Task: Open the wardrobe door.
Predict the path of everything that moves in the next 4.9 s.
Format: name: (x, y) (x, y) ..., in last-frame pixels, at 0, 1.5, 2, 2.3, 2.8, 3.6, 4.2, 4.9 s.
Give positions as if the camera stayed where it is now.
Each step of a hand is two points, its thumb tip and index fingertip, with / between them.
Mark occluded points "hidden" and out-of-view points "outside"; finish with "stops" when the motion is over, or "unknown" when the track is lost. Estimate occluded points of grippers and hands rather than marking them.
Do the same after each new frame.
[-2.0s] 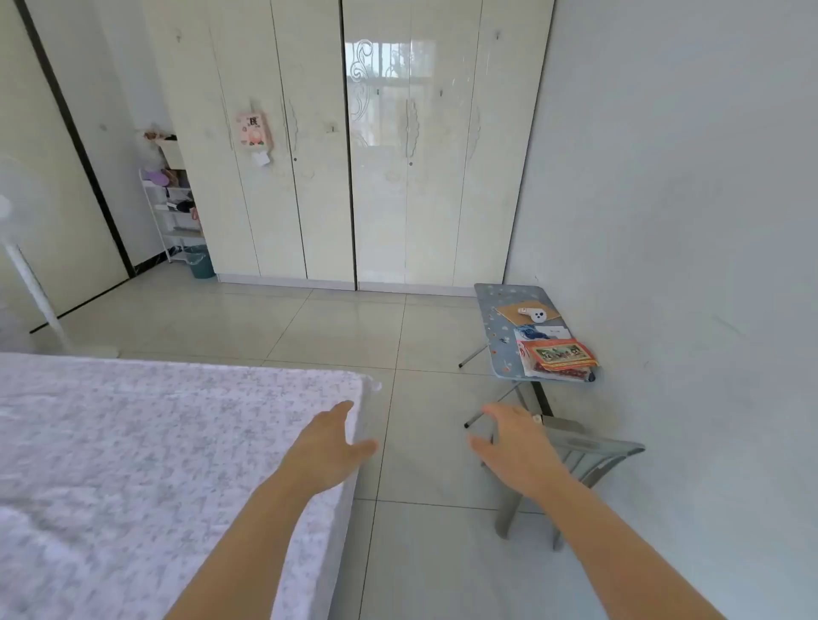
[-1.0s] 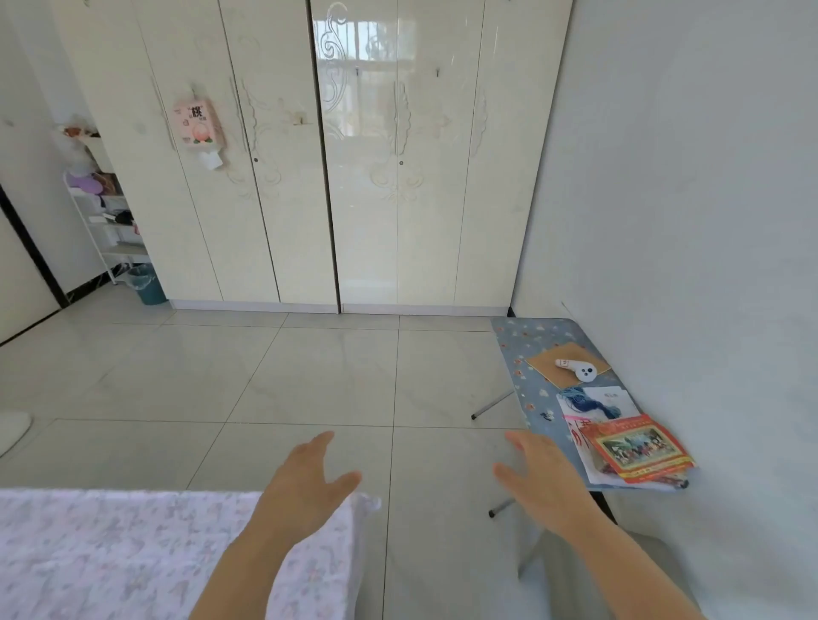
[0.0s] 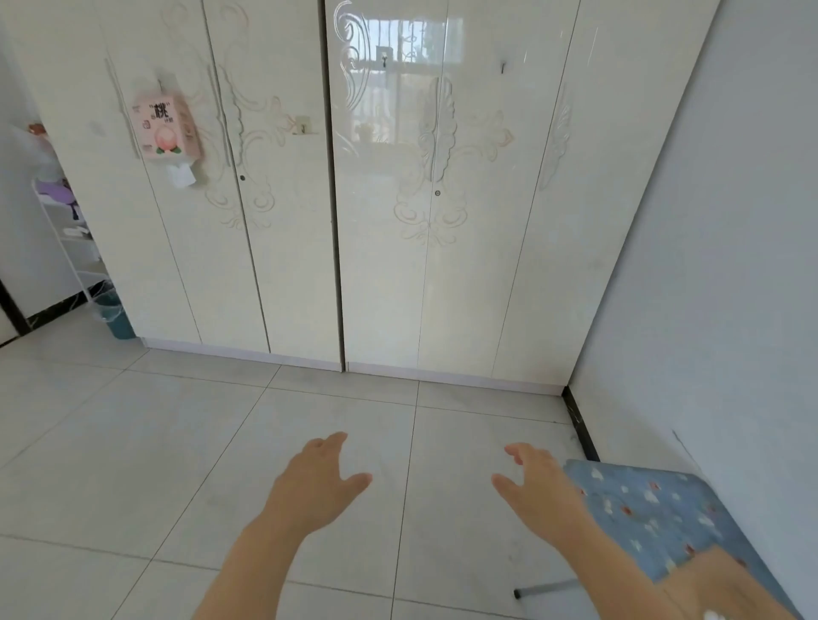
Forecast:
cream wardrobe door with keyhole: (486, 189) (486, 189) (486, 189) (486, 189) (495, 122) (483, 117) (488, 106) (541, 95)
left hand: (366, 466)/(341, 423) (369, 226)/(366, 220) (404, 189)/(401, 180) (416, 159)/(415, 144) (426, 133)/(429, 110) (426, 126)/(432, 109) (447, 109)/(449, 92) (527, 127)/(537, 101)
right hand: (494, 469)/(505, 439) (416, 236)/(426, 232) (436, 204)/(444, 199) (443, 175)/(452, 168) (440, 123)/(452, 110) (453, 111)/(446, 113) (473, 109)/(475, 121) (523, 97)/(540, 88)

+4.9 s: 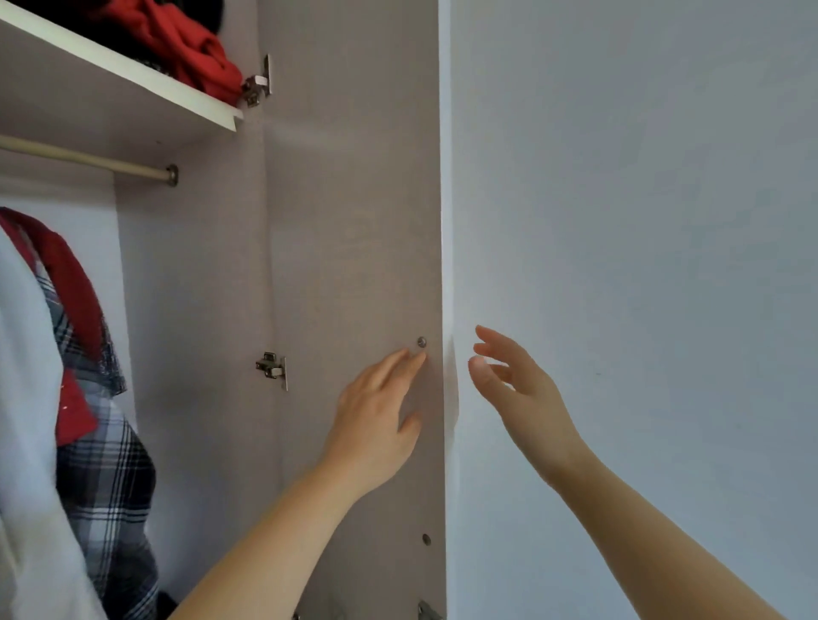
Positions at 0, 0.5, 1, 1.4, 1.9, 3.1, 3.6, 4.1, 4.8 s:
cream wardrobe door with keyhole: (362, 320) (382, 301) (383, 296) (396, 300) (404, 336) (404, 336) hidden hidden hidden
left hand: (421, 402)/(421, 340) (404, 371)/(381, 313) (412, 360)/(394, 303) (411, 363)/(395, 304) (271, 422)/(243, 381) outside outside unknown
right hand: (472, 352)/(471, 320) (426, 352)/(422, 297) (452, 355)/(449, 311) (451, 351)/(440, 316) (328, 427)/(316, 388) outside outside unknown

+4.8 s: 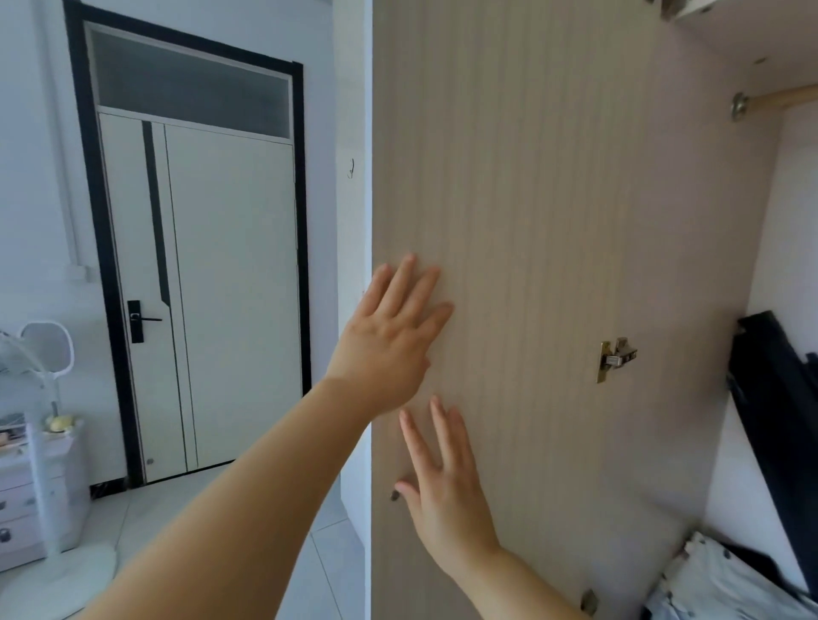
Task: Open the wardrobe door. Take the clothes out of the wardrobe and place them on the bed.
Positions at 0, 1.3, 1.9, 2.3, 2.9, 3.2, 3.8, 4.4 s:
cream wardrobe door without keyhole: (498, 313) (639, 208) stops
left hand: (422, 355)/(443, 298) outside outside outside outside outside outside/(789, 232) (779, 371)/(749, 341)
right hand: (392, 502)/(402, 416) outside outside outside outside outside outside outside

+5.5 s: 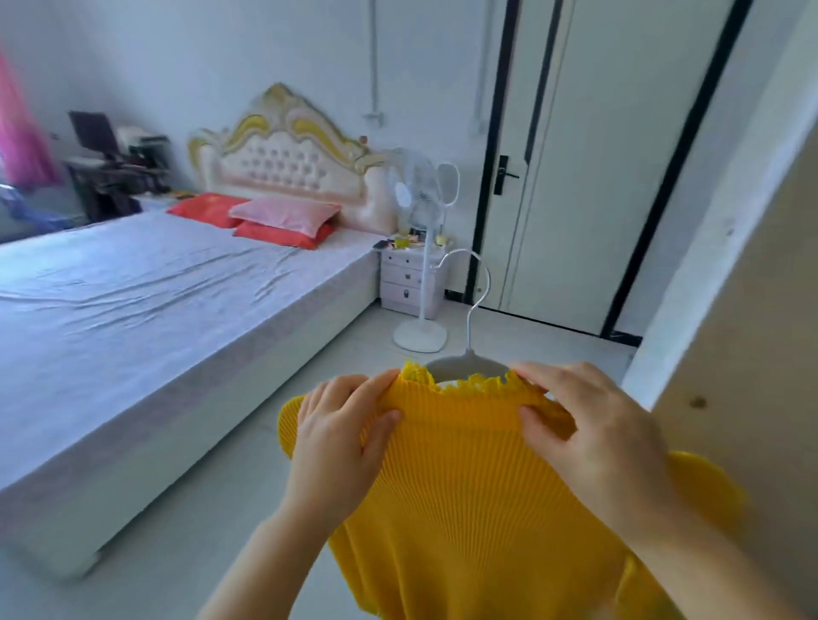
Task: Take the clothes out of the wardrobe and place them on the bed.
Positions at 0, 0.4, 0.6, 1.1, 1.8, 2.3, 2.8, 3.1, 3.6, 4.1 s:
yellow ribbed sweater on a hanger: (479, 511) (231, 441) (143, 434) (24, 397) outside outside outside outside outside hidden
left hand: (395, 406)/(394, 373) (114, 379)/(113, 356) (36, 379)/(26, 357) outside outside outside outside outside (44, 308)/(64, 296) (186, 401)/(222, 384)
right hand: (515, 411)/(512, 363) (228, 359)/(217, 325) (148, 349)/(135, 321) (10, 325)/outside outside outside outside (1, 320)/(9, 312) (90, 336)/(114, 324) (173, 500)/(213, 488)

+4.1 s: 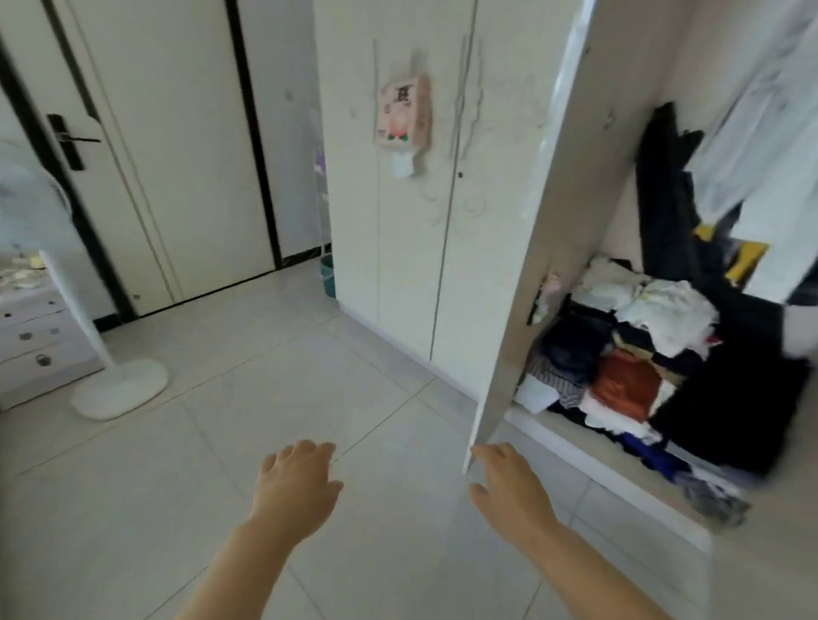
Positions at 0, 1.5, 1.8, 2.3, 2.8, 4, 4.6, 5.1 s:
white lettered shirt on a hanger: (748, 128) (748, 128) (748, 128) (813, 88) outside (670, 202) (612, 270) (567, 366)
left hand: (344, 468)/(336, 429) (746, 134)/(750, 108) (772, 77)/(775, 51) (793, 26)/outside (790, 21)/outside (655, 153)/(655, 144) (599, 239)/(594, 227) (538, 361)/(532, 345)
right hand: (470, 472)/(468, 438) (795, 132)/(808, 107) (817, 69)/outside outside outside (692, 135)/(684, 129) (612, 219)/(603, 216) (529, 331)/(533, 307)

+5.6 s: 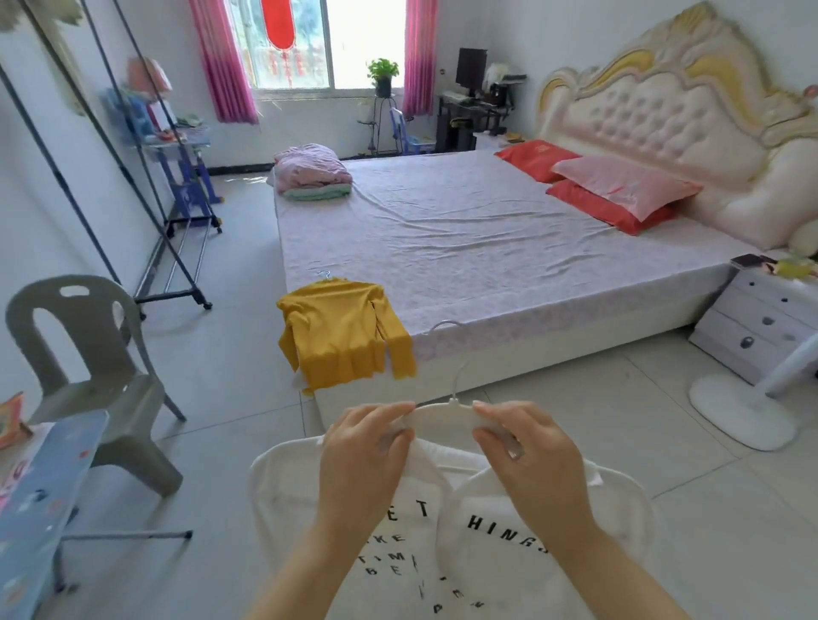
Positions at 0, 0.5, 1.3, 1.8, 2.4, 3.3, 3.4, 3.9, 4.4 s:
white lettered shirt on a hanger: (447, 543) (402, 344) (327, 246) (322, 242) (312, 253) (326, 241) (326, 241) hidden hidden
left hand: (406, 430)/(414, 402) (363, 300)/(363, 280) (308, 233)/(309, 225) (299, 231)/(301, 226) (294, 246)/(293, 242) (379, 252)/(394, 250) (393, 263)/(408, 263) (477, 405)/(511, 412) outside
right hand: (477, 435)/(472, 408) (406, 293)/(401, 276) (335, 231)/(331, 223) (324, 227)/(319, 222) (331, 248)/(333, 247) (410, 294)/(426, 292) (422, 317)/(441, 315) (469, 556)/(506, 575) outside

